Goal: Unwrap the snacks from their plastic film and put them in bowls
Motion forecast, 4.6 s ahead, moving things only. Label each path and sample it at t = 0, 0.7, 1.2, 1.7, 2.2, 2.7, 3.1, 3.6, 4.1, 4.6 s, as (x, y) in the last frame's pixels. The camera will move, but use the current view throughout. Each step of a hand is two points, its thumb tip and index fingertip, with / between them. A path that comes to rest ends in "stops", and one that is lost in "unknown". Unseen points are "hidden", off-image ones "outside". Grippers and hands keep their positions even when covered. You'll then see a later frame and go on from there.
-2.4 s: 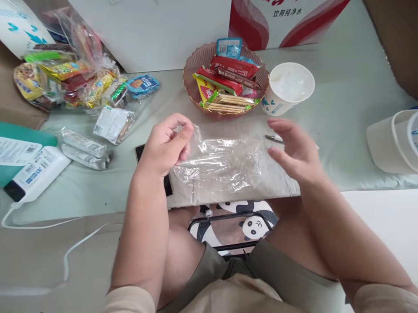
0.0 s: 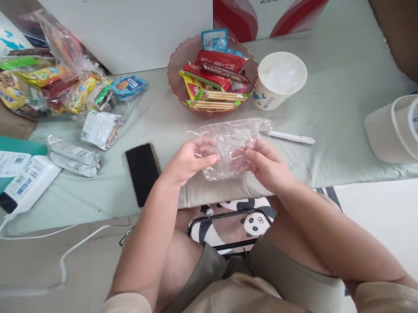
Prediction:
clear plastic film: (227, 148) (225, 159) (237, 158) (296, 72) (275, 86) (280, 83) stops
green cracker packet: (101, 94) (101, 94) (101, 94) (101, 94) (101, 94) (101, 94) (107, 104) (116, 116) (202, 136) (206, 136)
left hand: (221, 156)/(213, 146) (214, 155)/(212, 150) (242, 161)/(239, 151) (231, 156)/(229, 153) (232, 160)/(233, 164) (204, 145)/(205, 151) (42, 143)/(56, 162) outside/(39, 172) (172, 139)/(169, 135) (213, 145)/(202, 129)
right hand: (239, 152)/(244, 152) (234, 162)/(242, 157) (238, 161)/(237, 149) (307, 69)/(313, 70) (262, 82)/(274, 89) (248, 48)/(275, 54) (117, 109)/(87, 104) (125, 120)/(113, 120) (198, 142)/(207, 129) (226, 167)/(217, 148)

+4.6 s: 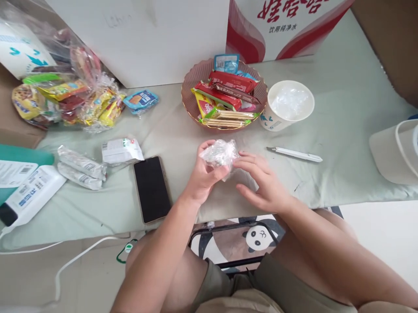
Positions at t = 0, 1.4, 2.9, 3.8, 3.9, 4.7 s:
clear plastic film: (220, 154) (226, 156) (238, 168) (232, 187) (230, 189) (243, 172)
green cracker packet: (219, 154) (224, 156) (233, 165) (230, 172) (231, 173) (234, 162)
white utility knife: (295, 154) (241, 180) (286, 170) stops
left hand: (228, 164)/(214, 145) (227, 159)/(221, 150) (245, 173)/(236, 155) (241, 180)/(233, 159) (240, 183)/(235, 161) (242, 172)/(231, 155)
right hand: (238, 185)/(230, 166) (231, 171)/(233, 185) (244, 178)/(236, 169) (246, 171)/(244, 164) (250, 166)/(249, 165) (242, 168)/(246, 171)

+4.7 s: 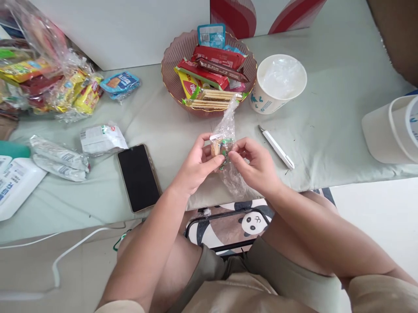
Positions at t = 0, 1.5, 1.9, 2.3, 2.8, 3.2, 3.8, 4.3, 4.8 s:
clear plastic film: (230, 156) (210, 158) (187, 158) (133, 135) (136, 143) (180, 159) (215, 164) (214, 160) (224, 145)
green cracker packet: (222, 148) (227, 154) (217, 154) (235, 139) (187, 81) stops
left hand: (228, 156)/(218, 139) (175, 136)/(196, 113) (124, 127)/(156, 104) (37, 125)/(60, 102) (67, 121)/(93, 98) (148, 124)/(180, 124) (180, 137)/(184, 143) (110, 104)/(144, 120) (156, 116)/(172, 123)
right hand: (228, 152)/(233, 156) (217, 162)/(212, 150) (212, 153)/(205, 146) (224, 135)/(228, 125) (194, 59)/(194, 36) (203, 146)/(204, 151) (248, 128)/(245, 146) (267, 132)/(255, 151) (294, 108)/(265, 128)

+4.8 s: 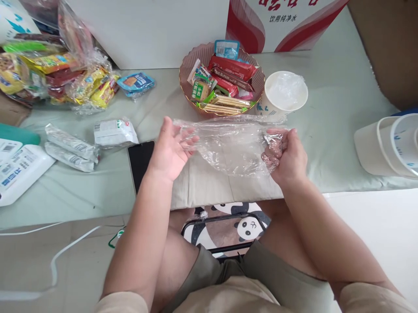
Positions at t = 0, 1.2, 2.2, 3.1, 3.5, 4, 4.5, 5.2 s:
clear plastic film: (232, 146) (231, 146) (208, 144) (210, 144) (207, 144) (212, 145) (211, 163) (221, 153)
left hand: (174, 115)/(184, 123) (200, 144)/(180, 116) (186, 156)/(144, 97) (175, 140)/(166, 118) (173, 145)/(152, 109) (167, 144)/(160, 140) (178, 133)/(165, 137) (220, 147)/(219, 149)
right hand: (298, 117)/(270, 134) (303, 117)/(271, 135) (263, 137)/(256, 131) (265, 151)/(251, 134) (257, 147)/(255, 140) (258, 143)/(259, 144) (262, 146)/(264, 137) (231, 145)/(234, 148)

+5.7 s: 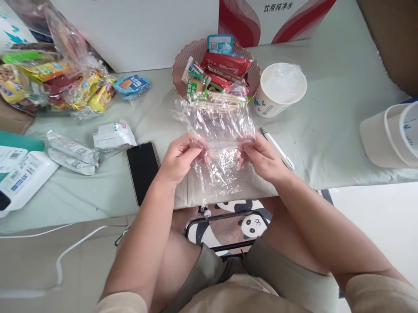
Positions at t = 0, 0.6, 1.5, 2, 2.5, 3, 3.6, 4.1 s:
clear plastic film: (221, 146) (219, 156) (224, 162) (234, 156) (289, 79) (275, 90) hidden hidden
orange pastry in clear packet: (69, 37) (69, 37) (69, 37) (69, 37) (69, 37) (69, 37) (77, 49) (82, 57)
left hand: (207, 149)/(205, 148) (209, 154)/(204, 131) (218, 159)/(217, 147) (233, 160)/(232, 158) (231, 152)/(229, 155) (214, 152)/(214, 156) (75, 127)/(97, 142) (51, 130)/(75, 143)
right hand: (238, 148)/(232, 143) (228, 156)/(234, 130) (230, 172)/(230, 157) (232, 160)/(234, 139) (296, 71)/(300, 61) (265, 87)/(275, 97) (49, 60)/(20, 56) (82, 61)/(91, 69)

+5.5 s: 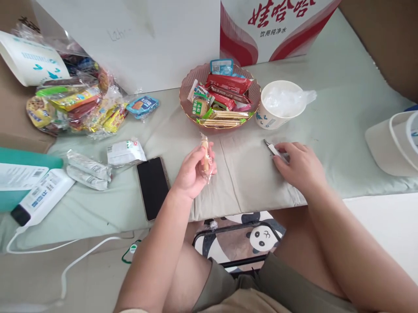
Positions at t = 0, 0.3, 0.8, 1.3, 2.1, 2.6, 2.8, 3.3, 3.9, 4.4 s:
white utility knife: (277, 153) (277, 153) (275, 155) (275, 155) (275, 155) (258, 157) (242, 172) (235, 178) (258, 161) (274, 160)
orange pastry in clear packet: (206, 158) (189, 148) (160, 131) (139, 128) stops
white film-wrapped snack packet: (126, 152) (126, 152) (126, 152) (136, 154) (214, 157) (220, 155) (222, 157) (219, 155) (190, 142) (229, 176)
left hand: (208, 147)/(212, 147) (185, 151)/(177, 142) (136, 147)/(126, 143) (73, 173)/(60, 178) (217, 162)/(203, 144) (223, 162)/(221, 152) (226, 168)/(216, 150) (222, 165)/(212, 152) (194, 156)/(169, 132) (225, 191)/(222, 153)
right hand: (276, 156)/(273, 149) (278, 154)/(275, 147) (144, 140)/(142, 138) (134, 164)/(120, 152) (271, 155)/(274, 145) (253, 157)/(252, 164) (234, 169)/(234, 179) (226, 176)/(231, 188) (258, 164)/(255, 158) (239, 173)/(238, 176)

